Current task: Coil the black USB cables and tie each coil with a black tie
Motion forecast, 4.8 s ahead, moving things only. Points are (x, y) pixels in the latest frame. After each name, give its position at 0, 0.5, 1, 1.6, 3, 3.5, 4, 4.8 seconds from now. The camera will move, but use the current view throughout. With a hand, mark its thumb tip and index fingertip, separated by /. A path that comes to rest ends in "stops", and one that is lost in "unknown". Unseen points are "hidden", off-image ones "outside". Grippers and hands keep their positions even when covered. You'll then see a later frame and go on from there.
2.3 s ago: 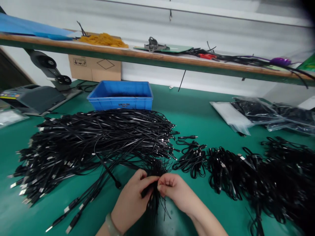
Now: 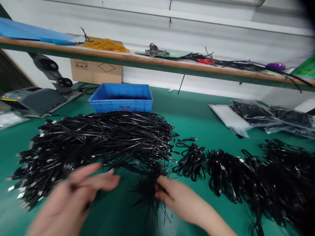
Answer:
black USB cable: (121, 172) (146, 198) (155, 184) (159, 193) hidden (158, 179) (160, 188) (154, 191)
black twist tie: hidden hidden hidden hidden (156, 178) (152, 185) (153, 193) (157, 184)
right hand: (162, 191)/(159, 190) (159, 191)/(152, 190) (168, 186)/(158, 178) (160, 172)/(158, 172) (160, 178)/(156, 176) (152, 182)/(161, 172) (154, 195)/(153, 189) (161, 187)/(157, 192)

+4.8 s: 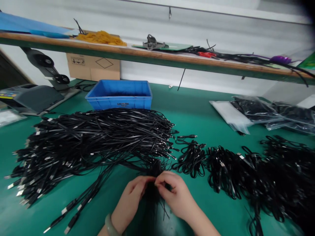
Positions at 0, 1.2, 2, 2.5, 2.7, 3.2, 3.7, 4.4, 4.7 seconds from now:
black USB cable: (152, 189) (195, 160) hidden hidden hidden hidden hidden hidden hidden
black USB cable: hidden hidden (138, 170) (212, 206) (131, 179) (152, 192) (154, 188) (145, 184) (140, 181)
left hand: (149, 179)/(154, 187) (132, 164)/(134, 159) (136, 178)/(136, 186) (135, 220)/(135, 234) unknown
right hand: (159, 185)/(155, 190) (195, 159)/(191, 156) (150, 166)/(141, 153) (214, 161)/(203, 147) (193, 153)/(185, 146) (158, 197)/(150, 183) (164, 196)/(159, 187) (161, 181)/(161, 183) (166, 184)/(165, 186)

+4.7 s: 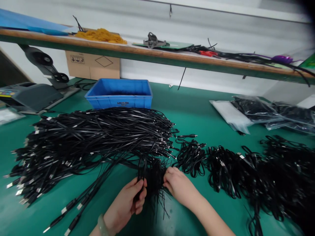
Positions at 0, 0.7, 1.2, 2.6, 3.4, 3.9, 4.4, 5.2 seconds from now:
black USB cable: (141, 180) (153, 185) (157, 179) (150, 191) (183, 157) hidden hidden hidden
black USB cable: hidden hidden hidden hidden hidden (178, 178) (140, 170) (155, 187)
black twist tie: (163, 180) (152, 187) (152, 185) (151, 190) hidden hidden hidden hidden
left hand: (146, 179)/(145, 186) (153, 182)/(152, 195) (153, 181)/(152, 194) (151, 183)/(152, 201) (140, 160)/(138, 159) (147, 190)/(148, 199) (129, 176)/(136, 170) (150, 180)/(148, 192)
right hand: (167, 184)/(165, 186) (150, 187)/(152, 181) (155, 186)/(152, 188) (154, 187)/(156, 188) (181, 163)/(171, 157) (207, 155)/(199, 147) (166, 184)/(163, 187) (167, 192)/(161, 179)

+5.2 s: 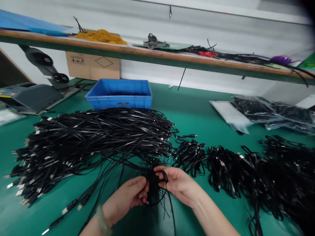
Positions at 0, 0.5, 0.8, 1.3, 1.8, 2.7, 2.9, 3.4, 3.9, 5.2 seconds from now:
black USB cable: (156, 186) (156, 189) (140, 184) (147, 184) (158, 188) (155, 180) (151, 185) (152, 185) (158, 182) hidden
black twist tie: hidden hidden hidden (157, 186) (153, 192) (152, 185) (156, 179) (157, 180) (158, 185) hidden
left hand: (150, 180)/(149, 191) (158, 188)/(157, 200) (145, 178)/(144, 188) (150, 182)/(152, 186) (158, 183)/(156, 195) (152, 180)/(154, 184) (147, 180)/(149, 174) (150, 188)/(149, 171) (156, 185)/(156, 185) (136, 165)/(137, 170)
right hand: (167, 191)/(161, 178) (160, 165)/(161, 169) (167, 181)/(166, 183) (159, 185)/(161, 167) (157, 195)/(152, 190) (156, 185)/(156, 186) (161, 180)/(156, 184) (163, 181)/(158, 185) (161, 184)/(160, 188) (174, 169)/(163, 157)

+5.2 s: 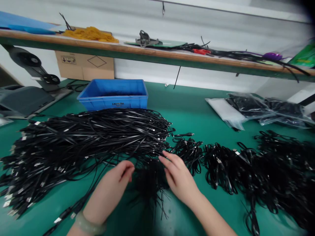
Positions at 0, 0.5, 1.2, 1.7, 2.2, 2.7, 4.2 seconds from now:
black USB cable: (138, 168) (169, 212) (145, 198) (136, 216) (158, 206) (136, 193) (155, 186)
black twist tie: hidden hidden hidden hidden hidden (159, 187) (152, 193)
right hand: (171, 170)/(159, 158) (207, 157)/(191, 151) (157, 193)/(144, 187) (151, 228)/(142, 223) (159, 201)/(161, 200) (162, 184)/(164, 187) (152, 197)/(152, 181)

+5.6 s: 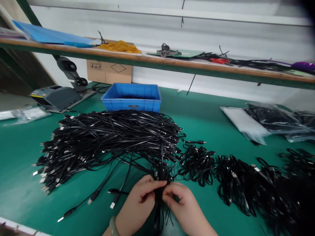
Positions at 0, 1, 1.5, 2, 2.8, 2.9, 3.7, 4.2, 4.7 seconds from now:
black USB cable: hidden (171, 176) (204, 219) (152, 183) (166, 196) (167, 200) (147, 180) (161, 188) (159, 187)
black twist tie: hidden hidden hidden hidden hidden hidden (160, 175) (158, 190) (162, 181)
left hand: (159, 195)/(169, 192) (173, 185)/(176, 188) (162, 232)/outside (145, 186)/(151, 184) (164, 194)/(169, 204) (168, 200)/(171, 211) (152, 178)/(152, 183) (162, 182)/(158, 196) (151, 177)/(164, 196)
right hand: (166, 194)/(164, 200) (178, 167)/(173, 158) unknown

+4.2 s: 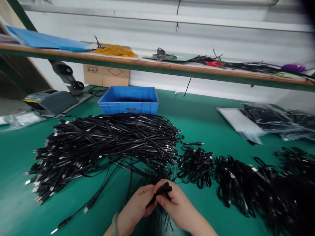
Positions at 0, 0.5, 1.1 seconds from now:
black USB cable: (159, 192) (157, 191) (156, 200)
black twist tie: (156, 195) (160, 185) (160, 191)
left hand: (160, 187)/(156, 201) (149, 182)/(162, 201) (152, 196)/(163, 195)
right hand: (159, 198)/(154, 193) (166, 186)/(160, 189) (160, 197)/(162, 200)

